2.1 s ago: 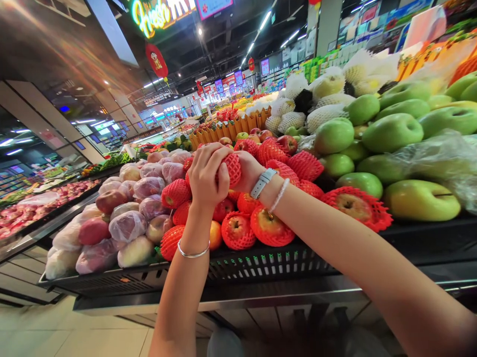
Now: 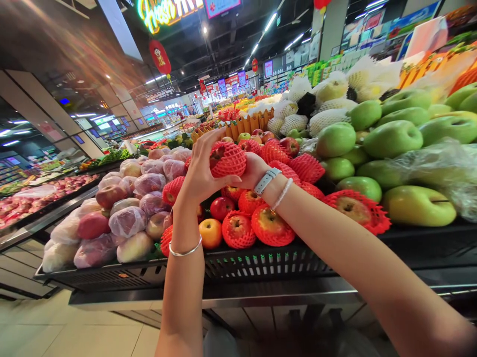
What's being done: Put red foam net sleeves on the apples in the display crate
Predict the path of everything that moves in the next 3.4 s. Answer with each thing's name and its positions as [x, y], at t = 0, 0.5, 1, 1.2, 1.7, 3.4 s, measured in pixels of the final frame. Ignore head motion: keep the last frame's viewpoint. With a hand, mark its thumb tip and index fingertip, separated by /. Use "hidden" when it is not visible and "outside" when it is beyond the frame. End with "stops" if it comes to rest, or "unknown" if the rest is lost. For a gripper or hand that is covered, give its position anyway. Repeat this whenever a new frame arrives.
apple in red foam net: [227, 160] [224, 160] [218, 154] [208, 166] [200, 179] [203, 192]
left hand: [241, 180]/[226, 131] [238, 174]/[224, 143] [228, 167]/[206, 129] [219, 175]/[197, 136] [210, 184]/[196, 163] [213, 197]/[201, 184]
right hand: [224, 153]/[211, 144] [227, 150]/[212, 142] [237, 134]/[218, 139] [240, 135]/[222, 140] [228, 138]/[220, 146] [227, 138]/[215, 138]

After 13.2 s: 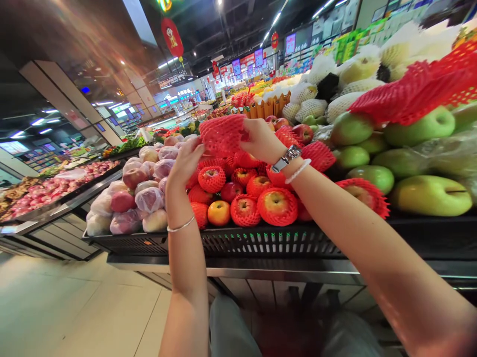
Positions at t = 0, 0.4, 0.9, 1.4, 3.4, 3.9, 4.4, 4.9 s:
red apple: [231, 191] [231, 191] [234, 190] [235, 171] [234, 134] [236, 134] [232, 132] [238, 129]
red foam net sleeve: [222, 135] [225, 133] [227, 129] [230, 125] [246, 124] [242, 126] [234, 127] [238, 120]
left hand: [210, 143]/[211, 143] [229, 197]/[232, 182] [231, 198]/[238, 180] [235, 176]/[230, 159] [218, 116]/[234, 113] [233, 119]/[238, 122] [213, 118]/[234, 117] unknown
right hand: [238, 140]/[235, 141] [238, 142]/[232, 138] [239, 139]/[233, 134] [242, 136]/[236, 130] [243, 137]/[236, 134] [236, 136]/[233, 133] [247, 136]/[232, 114] [244, 133]/[239, 112]

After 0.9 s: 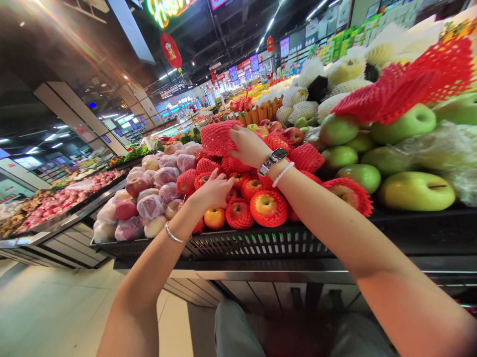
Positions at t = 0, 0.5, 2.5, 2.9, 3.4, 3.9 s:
red apple: [230, 194] [228, 177] [226, 142] [228, 142] [224, 141] [229, 137]
red foam net sleeve: [219, 138] [221, 134] [237, 131] [233, 134] [226, 136] [228, 129]
left hand: [228, 202]/[234, 185] [228, 182]/[224, 165] [210, 127]/[225, 123] [224, 128]/[229, 131] [205, 129]/[225, 127] unknown
right hand: [230, 147]/[225, 142] [233, 143]/[227, 139] [235, 144]/[229, 142] [228, 144]/[225, 141] [238, 143]/[223, 124] [235, 140]/[229, 121]

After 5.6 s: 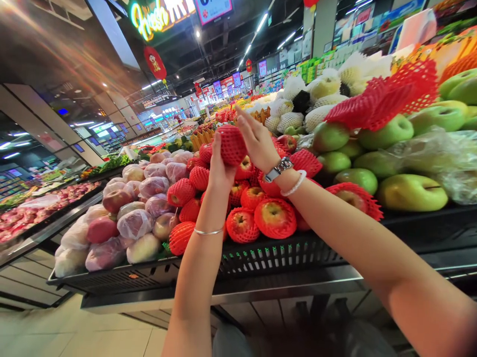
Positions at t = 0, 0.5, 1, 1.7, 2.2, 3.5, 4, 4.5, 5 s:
red apple: [232, 147] [226, 135] [225, 156] [233, 154] [238, 157] [243, 141] [243, 144] [237, 147] [217, 140]
red foam net sleeve: [232, 145] [226, 133] [226, 155] [236, 154] [239, 157] [242, 141] [242, 143] [236, 147] [214, 139]
left hand: [215, 132]/[229, 129] [210, 127]/[236, 126] [206, 137]/[214, 138] [206, 144]/[205, 125] [246, 145]/[253, 132] [230, 135]/[226, 142] [232, 143]/[232, 141] [227, 136]/[220, 141] [193, 132]/[193, 140]
right hand: [235, 120]/[224, 109] [223, 140]/[222, 111] [231, 130]/[219, 139] [232, 145]/[226, 138] [229, 147]/[220, 137] [249, 131]/[240, 127] [242, 139]/[238, 128] [239, 133]/[228, 128] [229, 147]/[228, 140]

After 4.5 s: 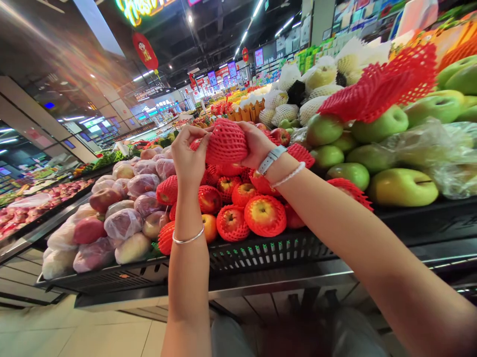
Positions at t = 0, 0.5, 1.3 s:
red apple: [227, 143] [204, 136] [217, 135]
red foam net sleeve: [224, 143] [201, 135] [214, 134]
left hand: [214, 132]/[207, 137] [177, 127]/[179, 136] [191, 126]/[192, 132]
right hand: [228, 127]/[215, 122] [217, 142]/[216, 135] [231, 124]/[222, 128]

